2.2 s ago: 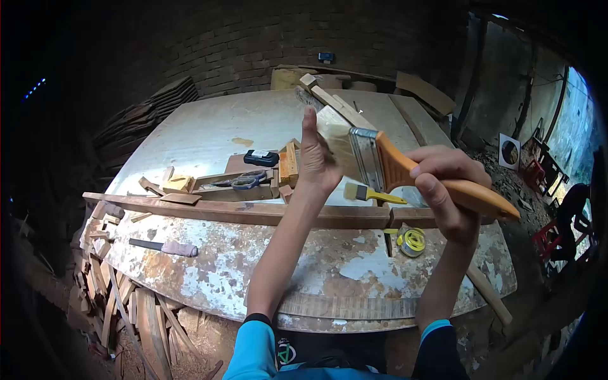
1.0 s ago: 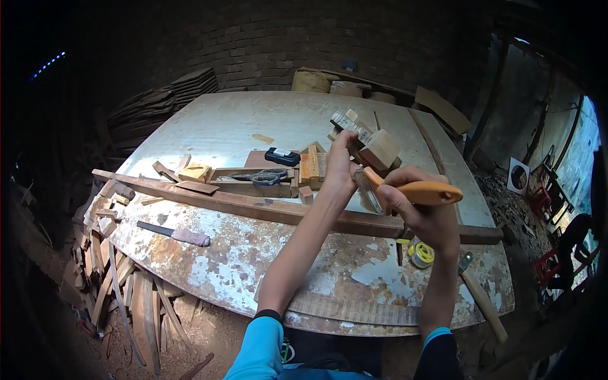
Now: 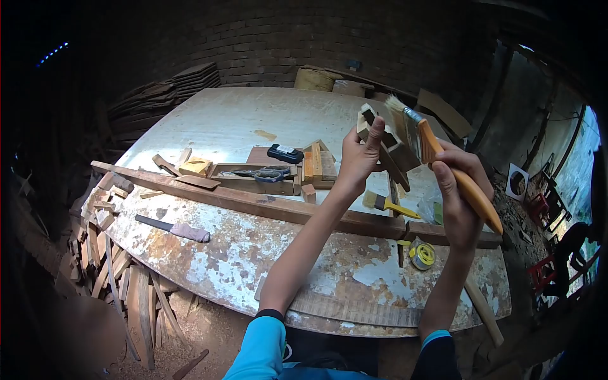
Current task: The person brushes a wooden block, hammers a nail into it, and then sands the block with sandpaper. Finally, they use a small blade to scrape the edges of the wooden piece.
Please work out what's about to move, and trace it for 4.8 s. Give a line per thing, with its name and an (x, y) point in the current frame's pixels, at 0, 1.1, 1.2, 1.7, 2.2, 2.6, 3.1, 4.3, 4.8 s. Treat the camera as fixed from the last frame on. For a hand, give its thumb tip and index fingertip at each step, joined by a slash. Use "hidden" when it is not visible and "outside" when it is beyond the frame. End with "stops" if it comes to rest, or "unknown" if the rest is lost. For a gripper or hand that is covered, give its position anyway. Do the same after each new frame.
wide paintbrush with orange handle: (437, 157) (456, 164) (422, 180) (473, 157) (467, 178) (458, 176) (469, 191) (466, 181) (473, 176)
wooden block assembly with nail: (388, 147) (373, 125) (375, 124) (369, 122) (368, 144) (394, 155) (419, 178) (402, 159) (409, 161)
left hand: (382, 118)/(383, 130) (340, 109)/(363, 118) (342, 111)/(367, 117) (334, 104)/(352, 110) (334, 108)/(373, 106) (368, 116)/(402, 122) (394, 141)/(430, 159) (416, 142)/(407, 140) (423, 145)/(413, 134)
right hand: (435, 162)/(437, 155) (455, 167)/(459, 164) (422, 198)/(424, 187) (468, 163)/(469, 155) (484, 168)/(478, 163) (445, 172)/(451, 166) (473, 187)/(463, 171) (451, 159)/(445, 145) (466, 150)/(455, 142)

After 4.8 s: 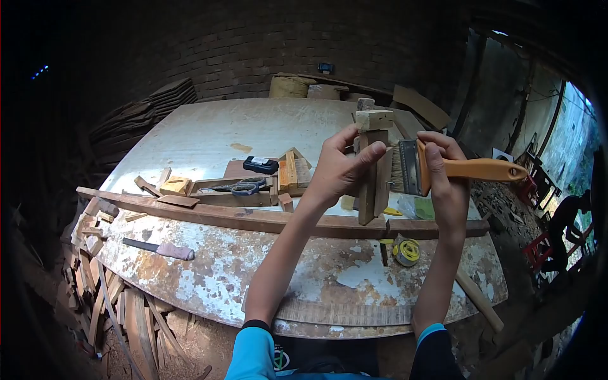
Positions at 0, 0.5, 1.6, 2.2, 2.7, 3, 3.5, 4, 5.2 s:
wide paintbrush with orange handle: (444, 168) (438, 165) (366, 304) (357, 281) (361, 275) (358, 276) (372, 270) stops
wooden block assembly with nail: (373, 161) (356, 164) (275, 232) (332, 206) (324, 212) (326, 212) stops
left hand: (384, 144)/(377, 134) (364, 146)/(352, 122) (259, 209)/(258, 196) (316, 199)/(301, 183) (310, 224)/(301, 191) (313, 226)/(308, 193) (327, 229)/(314, 197) stops
right hand: (431, 143)/(420, 136) (432, 150)/(424, 129) (349, 317)/(350, 290) (341, 293)/(347, 267) (345, 290)/(345, 263) (345, 289)/(345, 266) outside outside outside

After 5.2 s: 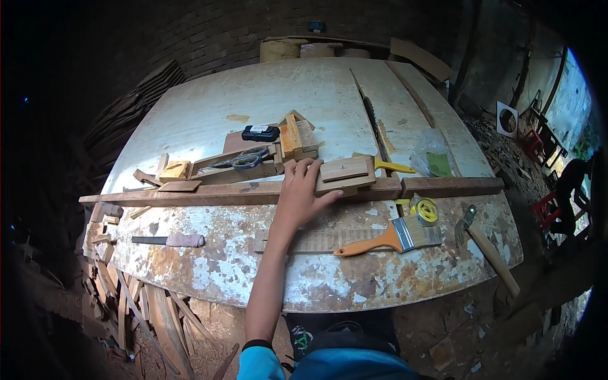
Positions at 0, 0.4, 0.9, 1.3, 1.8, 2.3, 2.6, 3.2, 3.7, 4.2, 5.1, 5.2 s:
wooden block assembly with nail: (340, 175) (340, 175) (339, 179) (382, 241) (395, 243) (371, 253) (378, 256) (376, 257) (377, 261) (377, 257) stops
claw hammer with wooden handle: (487, 249) (487, 249) (487, 249) (487, 249) (487, 252) (495, 251) (489, 254) (433, 275) (444, 272) (444, 266) (442, 268) (448, 258)
left hand: (338, 193)/(319, 162) (340, 193)/(319, 162) (336, 202)/(318, 168) (379, 263)/(371, 241) (387, 269)/(382, 232) (363, 279)/(358, 232) (369, 283)/(362, 238) (368, 285)/(361, 240) (381, 277)/(364, 245) (373, 268)/(360, 247) stops
right hand: (395, 358)/(394, 361) (395, 362)/(395, 364) (445, 328)/(444, 327) (471, 247)/(482, 229) (473, 245)/(485, 229) (488, 230)/(494, 226) (481, 257)/(482, 228) (417, 272)/(421, 249) (422, 269)/(424, 236) (426, 259)/(426, 239) (422, 262)/(424, 240) (430, 251)/(433, 229)

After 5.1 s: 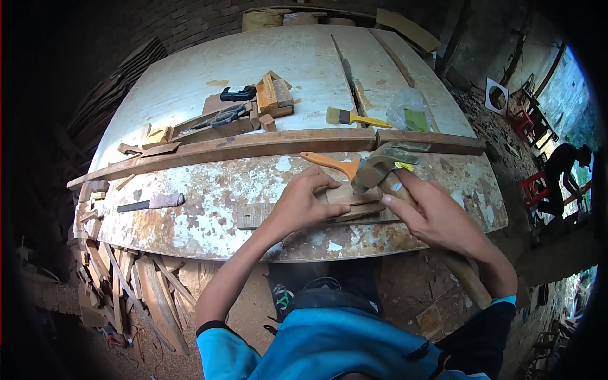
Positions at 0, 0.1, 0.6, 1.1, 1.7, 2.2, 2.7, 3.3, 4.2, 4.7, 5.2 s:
wooden block assembly with nail: (348, 199) (348, 199) (349, 198) (345, 199) (347, 197) (347, 194) (346, 195) (350, 193) (344, 184) (341, 191) (343, 197)
claw hammer with wooden handle: (416, 211) (420, 197) (411, 206) (404, 210) (407, 211) (419, 192) (413, 215) (449, 221) hidden hidden hidden
left hand: (345, 210)/(334, 186) (344, 213)/(335, 189) (346, 208)/(334, 185) (344, 208)/(335, 187) (344, 207)/(333, 186) (344, 205)/(333, 184) (343, 204)/(331, 185) (349, 204)/(340, 183) (335, 201)/(323, 185) stops
right hand: (390, 196)/(393, 177) (396, 181)/(399, 162) (389, 187)/(391, 171) (382, 194)/(387, 179) (384, 197)/(389, 186) (391, 183)/(396, 171) (387, 197)/(383, 189) (432, 207)/(436, 190) (344, 198)/(350, 171) (345, 206)/(355, 176) (344, 209)/(359, 176)

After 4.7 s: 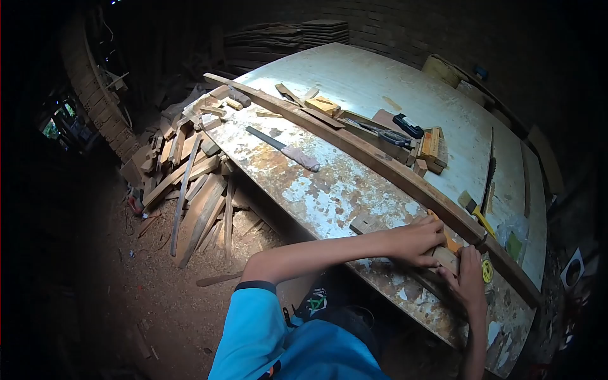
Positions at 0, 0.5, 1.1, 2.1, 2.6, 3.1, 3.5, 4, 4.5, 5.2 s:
wooden block assembly with nail: (443, 258) (441, 263) (449, 265) (444, 270) (448, 271) (447, 270) (446, 270) (445, 273) (450, 270) (450, 268)
claw hammer with wooden handle: hidden hidden (481, 336) (552, 280) (485, 228) (504, 230) (506, 231) (479, 246) (501, 315) (480, 347)
left hand: (433, 266)/(440, 242) (436, 265)/(440, 245) (437, 277)/(448, 247) (430, 285)/(447, 250) (433, 283)/(442, 256) (432, 284)/(443, 254) (433, 285)/(444, 254) (433, 285)/(444, 254) (436, 286)/(453, 252) (437, 287)/(452, 254)
right hand: (437, 271)/(458, 256) (435, 272)/(459, 258) (470, 339)/(484, 338) (537, 276)/(556, 262) (474, 242)/(482, 214) (488, 243)/(500, 221) (486, 248)/(499, 225) (467, 252)/(473, 222) (492, 311)/(511, 309) (471, 349)/(487, 329)

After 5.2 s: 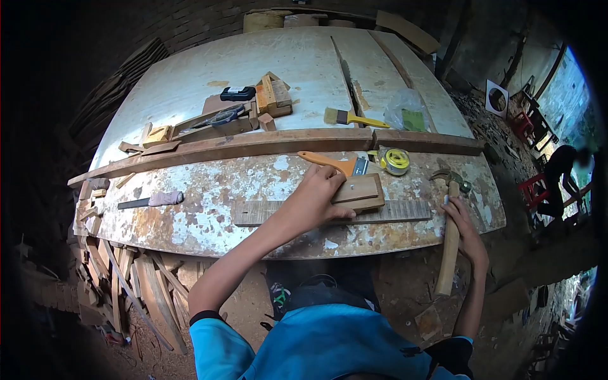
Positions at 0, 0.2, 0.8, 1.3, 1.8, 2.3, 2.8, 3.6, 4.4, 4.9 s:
left hand: (352, 218)/(343, 178) (345, 216)/(338, 179) (334, 205)/(331, 182) (332, 194)/(330, 171) (344, 194)/(332, 164) (338, 185)/(338, 182) (362, 238)/(350, 165) (319, 220)/(333, 165) (339, 207)/(338, 180) (336, 221)/(331, 177)
right hand: (445, 234)/(444, 209) (451, 234)/(440, 212) (368, 214)/(371, 176) (371, 205)/(372, 175) (367, 208)/(370, 169) (368, 212)/(372, 177) (364, 217)/(368, 163) (371, 203)/(362, 175) (373, 216)/(371, 183) (379, 215)/(382, 177)

